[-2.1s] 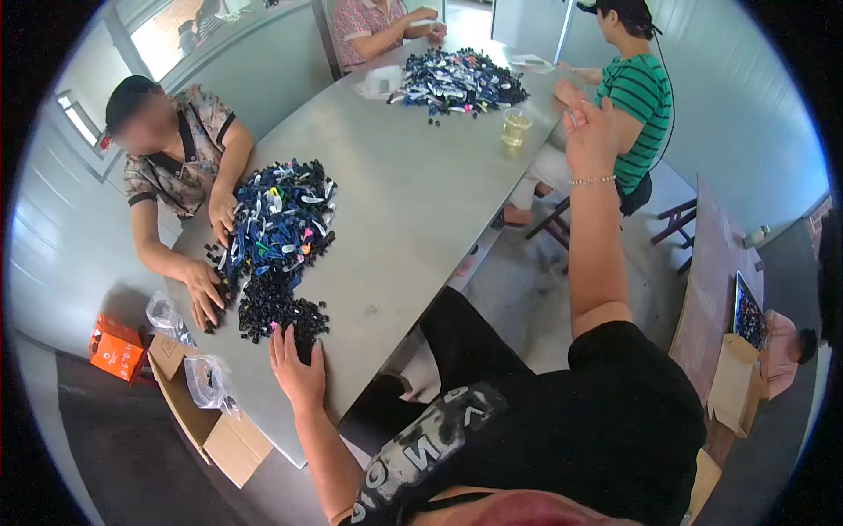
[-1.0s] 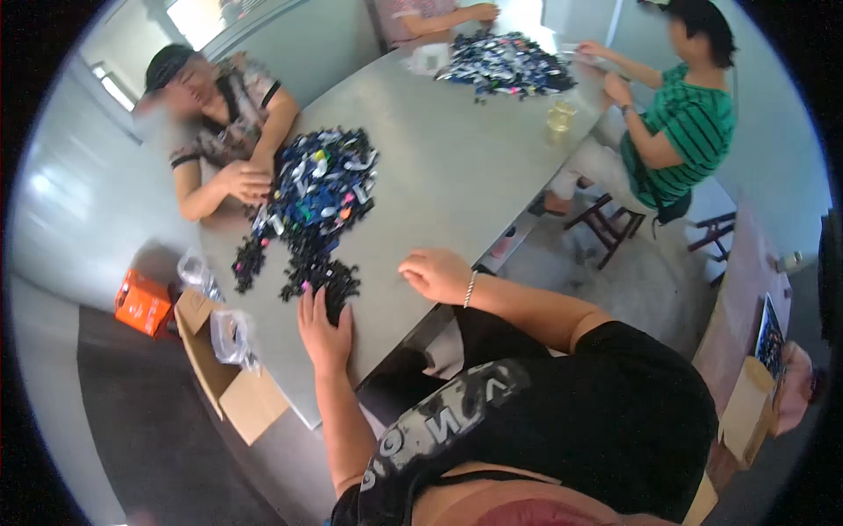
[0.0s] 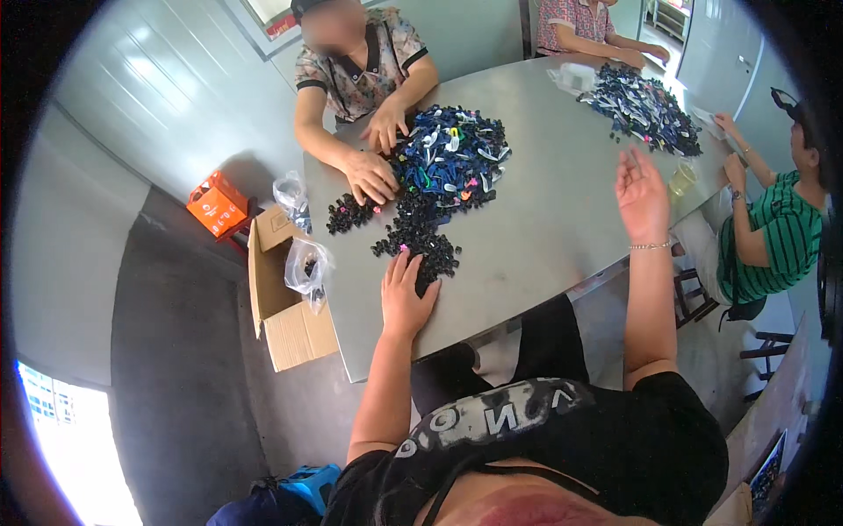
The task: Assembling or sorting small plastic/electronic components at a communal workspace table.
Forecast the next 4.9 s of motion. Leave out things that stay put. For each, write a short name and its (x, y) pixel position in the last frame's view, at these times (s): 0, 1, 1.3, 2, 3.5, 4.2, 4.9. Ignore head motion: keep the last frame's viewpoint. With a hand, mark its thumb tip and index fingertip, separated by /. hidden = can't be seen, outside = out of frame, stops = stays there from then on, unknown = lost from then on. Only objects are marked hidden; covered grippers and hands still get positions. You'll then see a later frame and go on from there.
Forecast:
pile of small black plastic clips: (421, 245) (413, 228) (414, 226) (411, 207) (412, 218) (413, 222) (407, 240)
left hand: (436, 284)/(419, 256) (430, 273)/(414, 247) (436, 270)/(412, 241) (425, 251)/(399, 217) (423, 247)/(389, 219) (397, 239)/(385, 228) (393, 262)/(383, 250)
right hand: (642, 161)/(630, 152) (441, 258)/(433, 245) (436, 256)/(434, 251) (431, 255)/(427, 238) (436, 257)/(431, 240) (435, 233)/(428, 225) (428, 240)/(424, 231)

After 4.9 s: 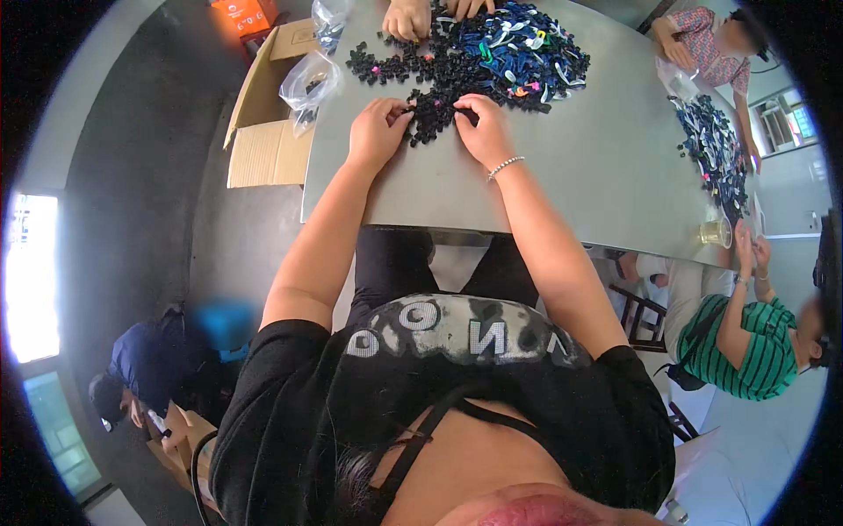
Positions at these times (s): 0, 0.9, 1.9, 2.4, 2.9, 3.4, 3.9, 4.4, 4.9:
left hand: (407, 117)/(403, 102) (403, 117)/(392, 97) (403, 126)/(399, 113) (391, 113)/(386, 114) (311, 67)/(312, 65) (388, 124)/(386, 109) (409, 141)/(408, 126) (372, 104)/(370, 94) (356, 86)/(355, 83)

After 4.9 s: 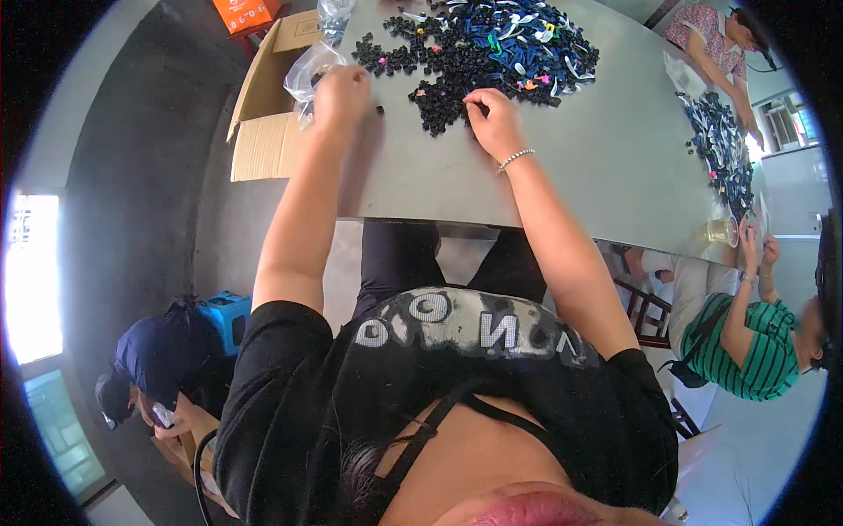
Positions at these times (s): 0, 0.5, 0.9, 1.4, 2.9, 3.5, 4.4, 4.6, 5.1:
left hand: (359, 78)/(358, 75) (380, 68)/(377, 62) (403, 47)/(373, 36) (453, 93)/(435, 61) (400, 119)/(390, 110) (396, 121)/(388, 109) (340, 90)/(338, 84) (371, 134)/(380, 111) (380, 150)/(384, 135)

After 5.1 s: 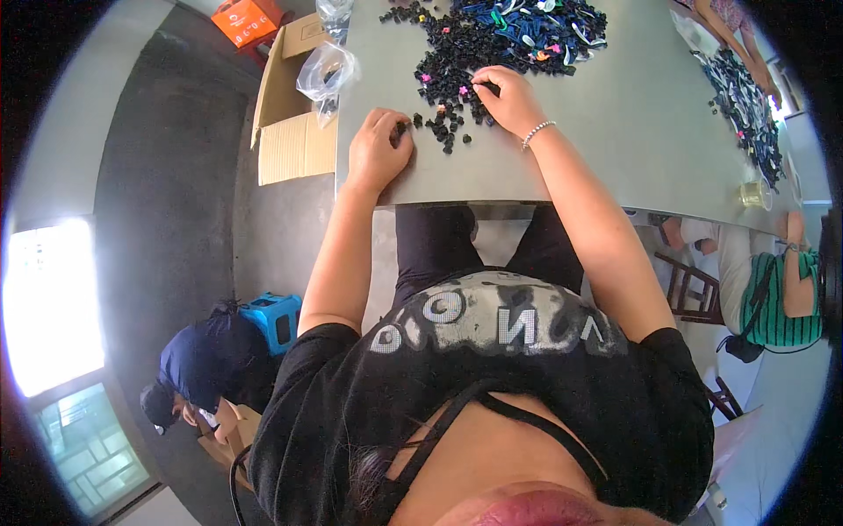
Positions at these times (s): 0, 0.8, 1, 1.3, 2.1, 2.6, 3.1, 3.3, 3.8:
left hand: (405, 137)/(407, 121) (321, 50)/(321, 47) (362, 71)/(355, 65) (418, 123)/(413, 102) (336, 60)/(330, 52) (442, 82)/(431, 69) (428, 80)/(422, 78) (425, 80)/(420, 79) (427, 74)/(421, 70)
right hand: (477, 86)/(478, 82) (476, 86)/(477, 81) (476, 86)/(478, 82) (476, 85)/(477, 81) (477, 85)/(477, 80) (465, 98)/(466, 79) (472, 94)/(474, 86) (470, 96)/(473, 87) (483, 76)/(485, 72)

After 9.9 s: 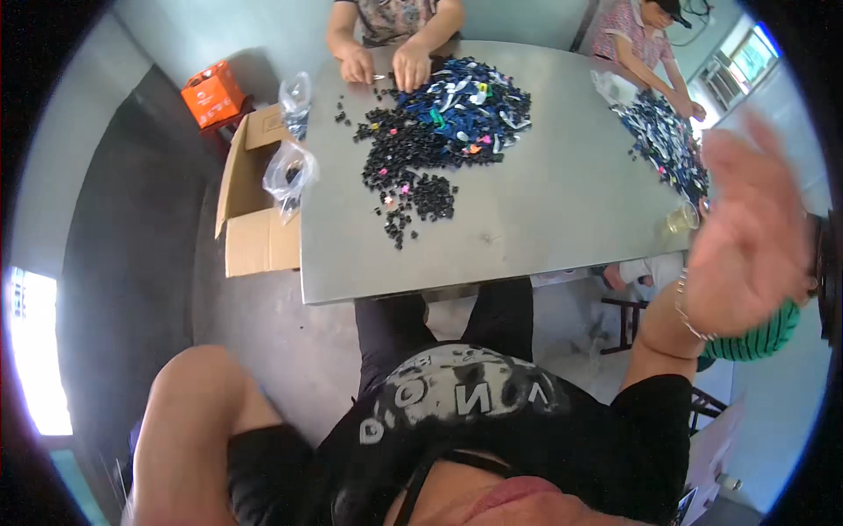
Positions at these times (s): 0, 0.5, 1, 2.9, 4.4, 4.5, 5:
pile of small black plastic clips: (404, 167) (404, 167) (395, 149) stops
left hand: (148, 516)/(123, 501) (394, 233)/(374, 199) (402, 190)/(389, 173) (297, 158)/(289, 151) (283, 163)/(283, 161) (279, 162)/(278, 159) (412, 209)/(392, 182)
right hand: (701, 216)/(690, 161) (452, 232)/(463, 188) (418, 184)/(426, 162) unknown

